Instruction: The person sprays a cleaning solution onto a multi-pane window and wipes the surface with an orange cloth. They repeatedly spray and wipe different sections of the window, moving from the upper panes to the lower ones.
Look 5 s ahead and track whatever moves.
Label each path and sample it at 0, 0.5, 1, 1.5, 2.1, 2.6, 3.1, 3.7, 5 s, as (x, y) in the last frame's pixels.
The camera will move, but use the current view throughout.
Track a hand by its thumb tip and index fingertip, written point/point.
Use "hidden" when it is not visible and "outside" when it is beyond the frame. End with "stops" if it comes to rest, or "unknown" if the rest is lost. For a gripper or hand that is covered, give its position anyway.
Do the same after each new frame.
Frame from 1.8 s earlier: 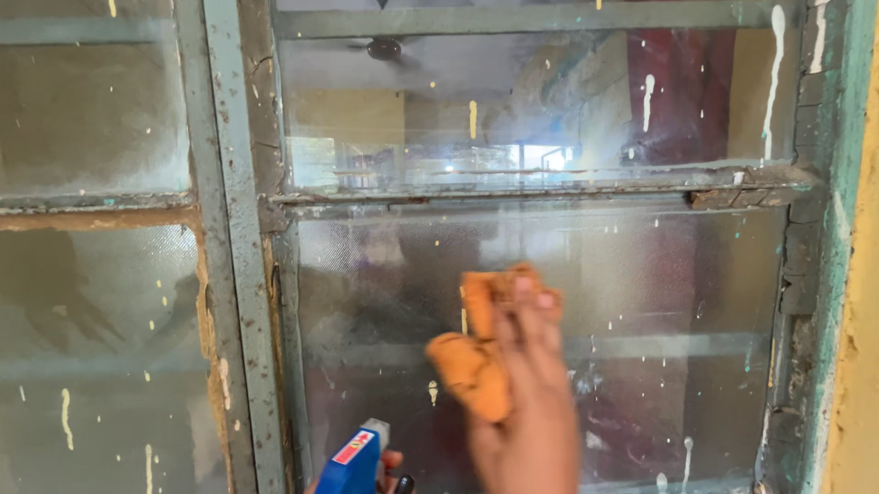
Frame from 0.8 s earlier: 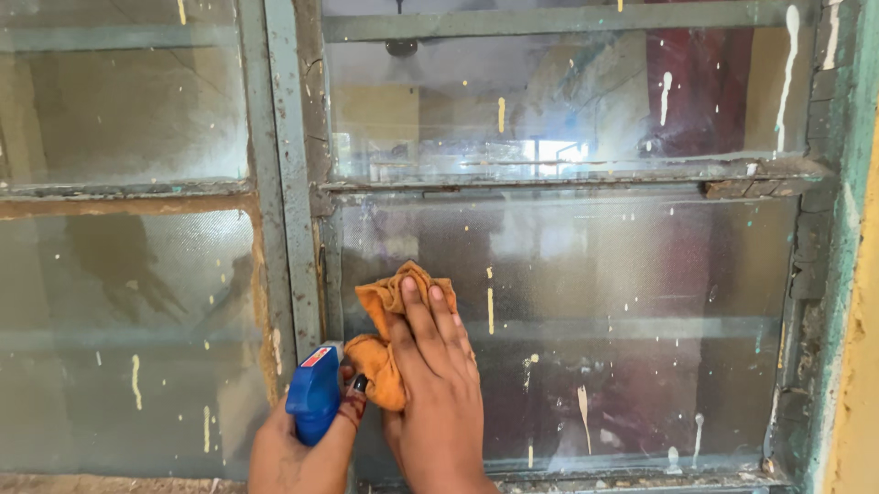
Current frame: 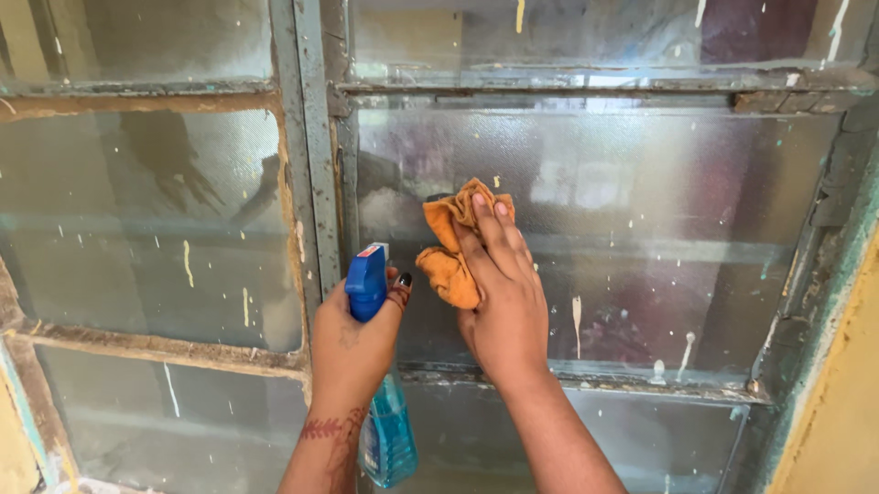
orange cloth: (456, 244) (453, 258) (400, 292) (523, 274) (361, 266) (440, 302) (545, 256) (367, 267) (486, 308)
blue spray bottle: (365, 294) (363, 301) (318, 318) (311, 300) (289, 309) (341, 300) (323, 288) (296, 303) (349, 338)
left hand: (403, 286)/(390, 282) (398, 299)/(385, 284) (357, 315)/(347, 298) (351, 298)/(339, 289) (327, 308)/(316, 292) (375, 301)/(372, 282) (365, 282)/(362, 272) (341, 301)/(339, 287) (396, 337)/(391, 313)
right hand: (478, 305)/(458, 222) (478, 317)/(455, 236) (436, 354)/(405, 266) (542, 342)/(530, 249) (380, 333)/(358, 255) (475, 368)/(445, 293) (544, 293)/(552, 224) (383, 333)/(365, 252) (509, 372)/(493, 279)

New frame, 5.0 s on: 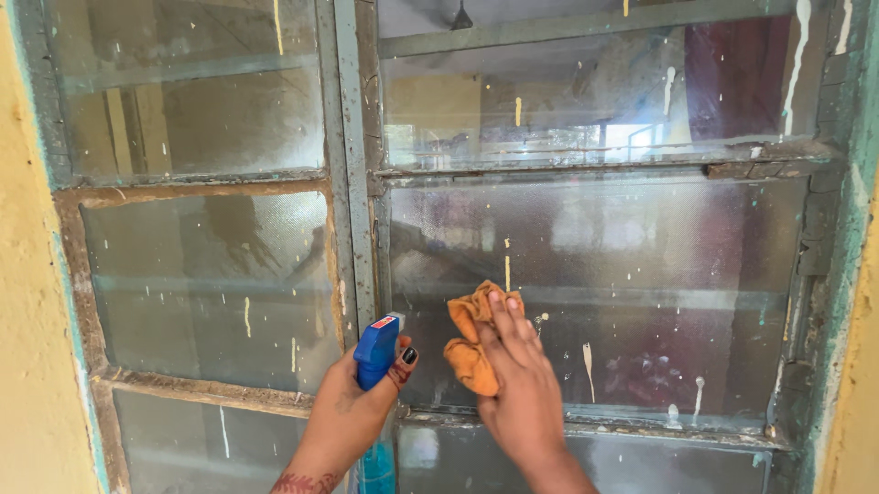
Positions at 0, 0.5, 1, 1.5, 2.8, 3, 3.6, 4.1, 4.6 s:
orange cloth: (477, 339) (657, 311) (575, 348) (443, 347) (640, 342) (603, 346) (392, 347) (388, 399) (462, 416)
blue spray bottle: (375, 361) (387, 358) (386, 363) (372, 379) (435, 351) (417, 363) (348, 385) (339, 390) (353, 421)
left hand: (408, 360)/(406, 344) (417, 360)/(419, 344) (414, 365)/(416, 345) (402, 380)/(400, 365) (467, 349)/(456, 338) (449, 359)/(438, 347) (381, 381)/(373, 362) (373, 386)/(370, 373) (388, 423)/(379, 399)
right hand: (497, 390)/(480, 317) (665, 353)/(670, 284) (578, 383)/(594, 319) (459, 398)/(444, 327) (629, 360)/(659, 321) (592, 372)/(624, 320) (403, 395)/(387, 343) (402, 442)/(371, 380) (474, 465)/(473, 387)

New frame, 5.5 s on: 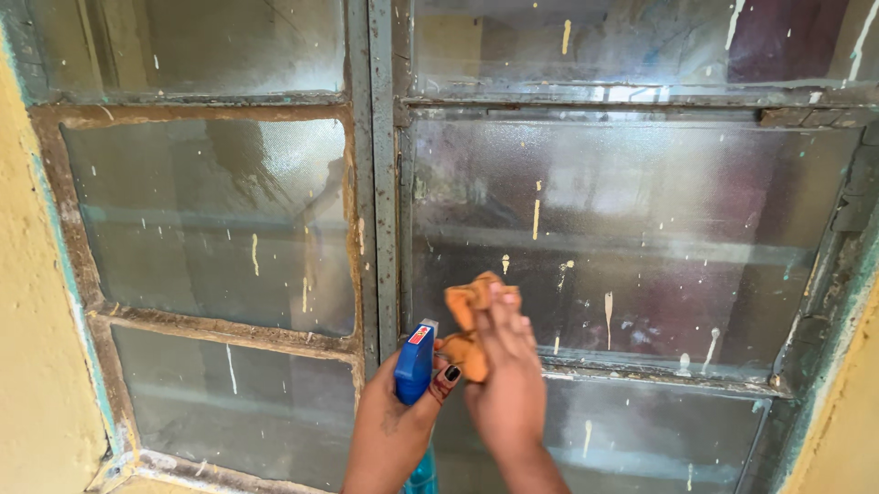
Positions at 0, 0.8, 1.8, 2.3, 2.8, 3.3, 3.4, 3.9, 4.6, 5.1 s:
orange cloth: (472, 327) (493, 308) (620, 276) (748, 259) (635, 270) (745, 269) (709, 262) (759, 179) (815, 232) (789, 297)
blue spray bottle: (413, 373) (439, 364) (527, 337) (548, 327) (545, 325) (577, 317) (579, 314) (579, 304) (650, 317) (623, 337)
left hand: (451, 374)/(438, 349) (479, 362)/(458, 332) (553, 332)/(542, 302) (577, 332)/(568, 305) (574, 326)/(562, 295) (613, 322)/(597, 291) (616, 319)/(601, 293) (609, 307)/(594, 275) (690, 323)/(677, 310) (656, 347)/(643, 310)
right hand: (483, 373)/(481, 299) (499, 360)/(502, 288) (619, 330)/(639, 254) (738, 293)/(782, 230) (627, 310)/(651, 245) (735, 306)/(777, 248) (706, 299)/(739, 235) (753, 224)/(791, 145) (809, 270)/(850, 210) (775, 327)/(823, 276)

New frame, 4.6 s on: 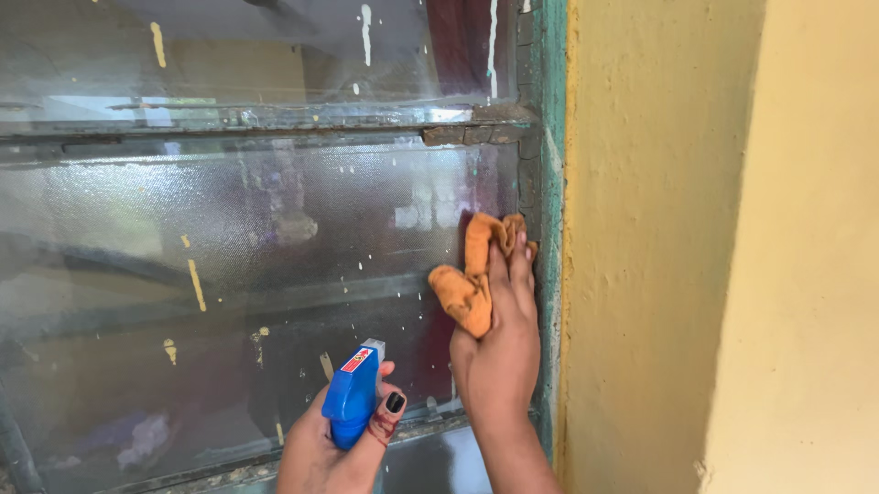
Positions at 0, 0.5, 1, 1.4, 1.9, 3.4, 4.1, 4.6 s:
orange cloth: (474, 272) (475, 347) (366, 357) (457, 363) (347, 410) (462, 390) (399, 420) (369, 447)
blue spray bottle: (352, 408) (326, 444) (265, 458) (259, 457) (228, 474) outside outside outside
left hand: (395, 403)/(386, 384) (367, 444)/(353, 394) (310, 452)/(293, 402) (309, 446)/(293, 409) (275, 469)/(266, 436) outside/(269, 479) outside/(287, 470) outside/(290, 481)
right hand: (479, 315)/(495, 243) (472, 386)/(497, 316) (384, 420)/(377, 328) (454, 404)/(471, 333) (371, 474)/(357, 376) (442, 427)/(486, 367) (372, 462)/(437, 393) (357, 493)/(412, 409)

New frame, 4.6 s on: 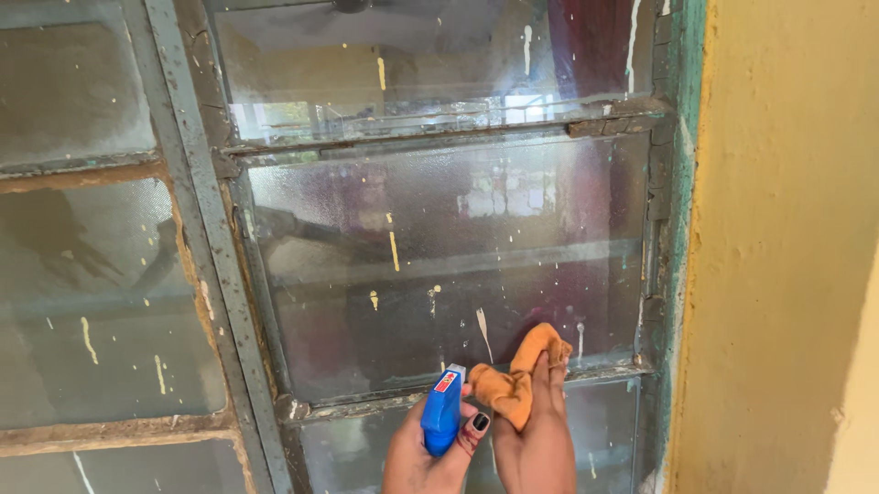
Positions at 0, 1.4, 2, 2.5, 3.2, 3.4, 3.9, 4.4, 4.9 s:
orange cloth: (521, 376) (367, 403) (332, 408) (303, 388) (256, 380) (288, 360) (269, 351) (288, 331) (348, 300)
blue spray bottle: (441, 421) (284, 456) (238, 476) (209, 469) (202, 450) (211, 448) (219, 430) (233, 409) (240, 408)
left hand: (478, 425)/(461, 394) (327, 442)/(313, 424) (283, 461)/(268, 437) (250, 458)/(239, 434) (245, 434)/(236, 415) (250, 436)/(242, 412) (257, 419)/(244, 390) (273, 398)/(263, 375) (283, 395)/(270, 371)
right hand: (512, 408)/(555, 352) (365, 459)/(392, 369) (337, 464)/(359, 376) (301, 438)/(325, 357) (267, 430)/(278, 348) (290, 411)/(305, 331) (285, 401)/(283, 321) (303, 384)/(303, 305) (349, 341)/(365, 271)

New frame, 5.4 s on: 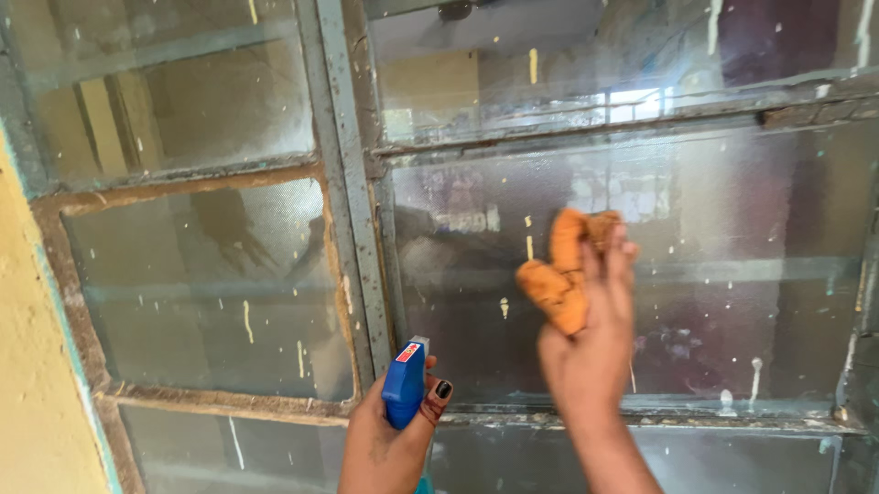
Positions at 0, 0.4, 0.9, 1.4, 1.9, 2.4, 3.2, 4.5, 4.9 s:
orange cloth: (567, 269) (472, 302) (676, 238) (468, 277) (578, 190) (731, 176) (850, 189) (793, 277) (683, 267)
blue spray bottle: (404, 394) (411, 408) (405, 424) (421, 407) (471, 363) (533, 363) (648, 360) (580, 408) (531, 383)
left hand: (442, 394)/(426, 361) (454, 403)/(435, 376) (450, 416)/(430, 385) (464, 399)/(446, 370) (519, 348)/(492, 329) (583, 354)/(551, 330) (700, 359)/(671, 332) (622, 411)/(598, 376) (571, 384)/(556, 360)
right hand: (569, 316)/(590, 238) (478, 366)/(479, 266) (650, 282)/(706, 212) (495, 335)/(473, 250) (595, 248)/(593, 142) (742, 224)/(756, 134) (857, 230)/(876, 152) (776, 300)/(814, 248) (679, 304)/(699, 240)

